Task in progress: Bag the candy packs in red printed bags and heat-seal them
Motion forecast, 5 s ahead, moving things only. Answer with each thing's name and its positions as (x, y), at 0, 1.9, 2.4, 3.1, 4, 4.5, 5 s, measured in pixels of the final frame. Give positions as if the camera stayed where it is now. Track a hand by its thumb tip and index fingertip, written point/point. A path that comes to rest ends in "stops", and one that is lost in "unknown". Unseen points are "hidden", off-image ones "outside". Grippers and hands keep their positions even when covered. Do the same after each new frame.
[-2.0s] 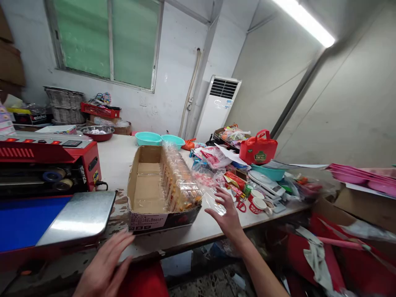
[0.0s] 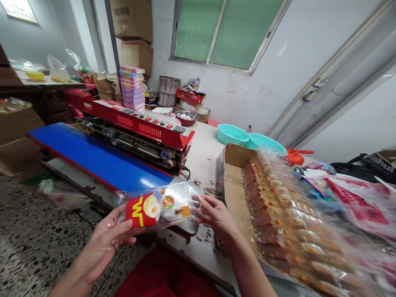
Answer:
clear candy pack with red fries print: (158, 207) (173, 193) (177, 193) (177, 193) (168, 195) (175, 195) (175, 196)
left hand: (137, 220)/(133, 204) (142, 201)/(148, 190) (162, 216)/(171, 203) (159, 208)/(165, 187) (167, 208)/(164, 191) stops
right hand: (198, 198)/(193, 200) (191, 195)/(190, 191) (209, 187)/(208, 189) (200, 189)/(198, 186) (177, 192)/(181, 190) (194, 184)/(196, 183) (193, 186)/(193, 185)

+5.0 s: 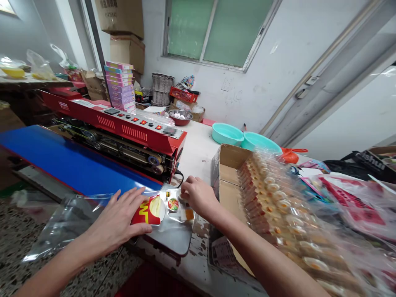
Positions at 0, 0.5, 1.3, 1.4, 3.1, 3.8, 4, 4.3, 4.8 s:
clear candy pack with red fries print: (162, 209) (162, 209) (164, 211) (157, 222) (155, 254) (148, 209) (142, 204) hidden hidden
left hand: (150, 224)/(149, 199) (148, 215)/(163, 210) (167, 206)/(166, 208) (178, 207)/(178, 209) (166, 193)/(160, 192) (159, 175)/(157, 174) (153, 173)/(151, 171) unknown
right hand: (184, 194)/(183, 193) (187, 202)/(194, 189) (183, 214)/(189, 200) (175, 222)/(186, 202) (176, 201)/(186, 202) (173, 172)/(180, 170) (169, 170)/(175, 170) (178, 179)/(183, 179) outside

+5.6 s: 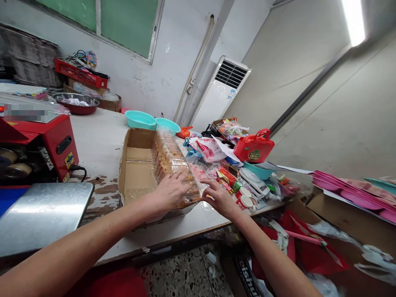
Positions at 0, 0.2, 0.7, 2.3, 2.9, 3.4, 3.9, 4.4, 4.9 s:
clear candy pack with red fries print: (186, 198) (182, 196) (143, 176) (0, 229) hidden hidden hidden hidden hidden
clear candy pack with red fries print: hidden hidden (180, 201) (180, 201) (180, 201) (180, 201) (174, 183) (85, 203) (13, 240)
left hand: (186, 194)/(190, 188) (179, 177)/(179, 174) (152, 144)/(150, 130) unknown
right hand: (202, 197)/(204, 198) (202, 189)/(207, 189) (169, 138)/(173, 140) (51, 165)/(62, 162) (58, 185)/(65, 179) (194, 206)/(198, 196) (195, 172)/(200, 175) (110, 146)/(119, 151) (64, 190)/(75, 186)

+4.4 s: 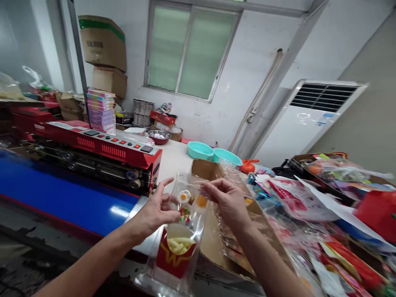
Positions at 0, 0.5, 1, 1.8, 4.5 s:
clear candy pack with red fries print: (181, 231) (135, 239) (135, 241) (131, 246) hidden
left hand: (180, 213)/(174, 180) (144, 221)/(154, 204) (157, 216)/(157, 208) (154, 213)/(154, 209) unknown
right hand: (204, 185)/(206, 188) (166, 212)/(167, 209) (162, 218)/(167, 209) (157, 213)/(165, 211) (281, 276)/(288, 268)

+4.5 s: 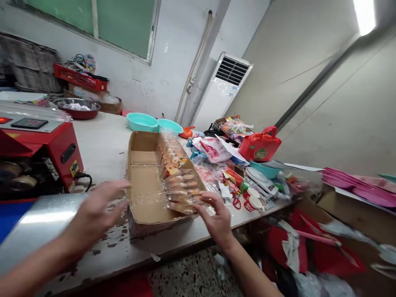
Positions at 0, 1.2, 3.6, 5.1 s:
clear candy pack with red fries print: (186, 205) (155, 199) hidden hidden
row of clear candy packs: (172, 155) (172, 155) (172, 155) (176, 163)
right hand: (194, 206)/(199, 198) (176, 149)/(180, 151) (186, 235)/(197, 224) (180, 178)/(180, 172)

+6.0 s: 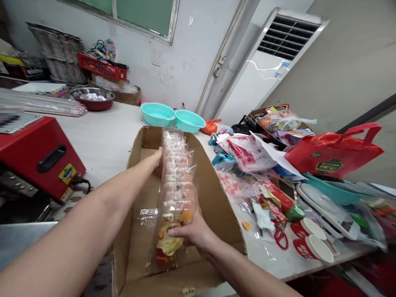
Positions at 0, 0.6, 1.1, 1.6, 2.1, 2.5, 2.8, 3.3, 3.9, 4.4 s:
row of clear candy packs: (176, 190) (146, 213) stops
clear candy pack with red fries print: (173, 233) (160, 277) outside outside outside outside outside outside outside hidden
right hand: (171, 235)/(183, 198) (189, 247)/(199, 238) (47, 291)/(100, 274) outside/(18, 281) outside outside outside outside outside outside

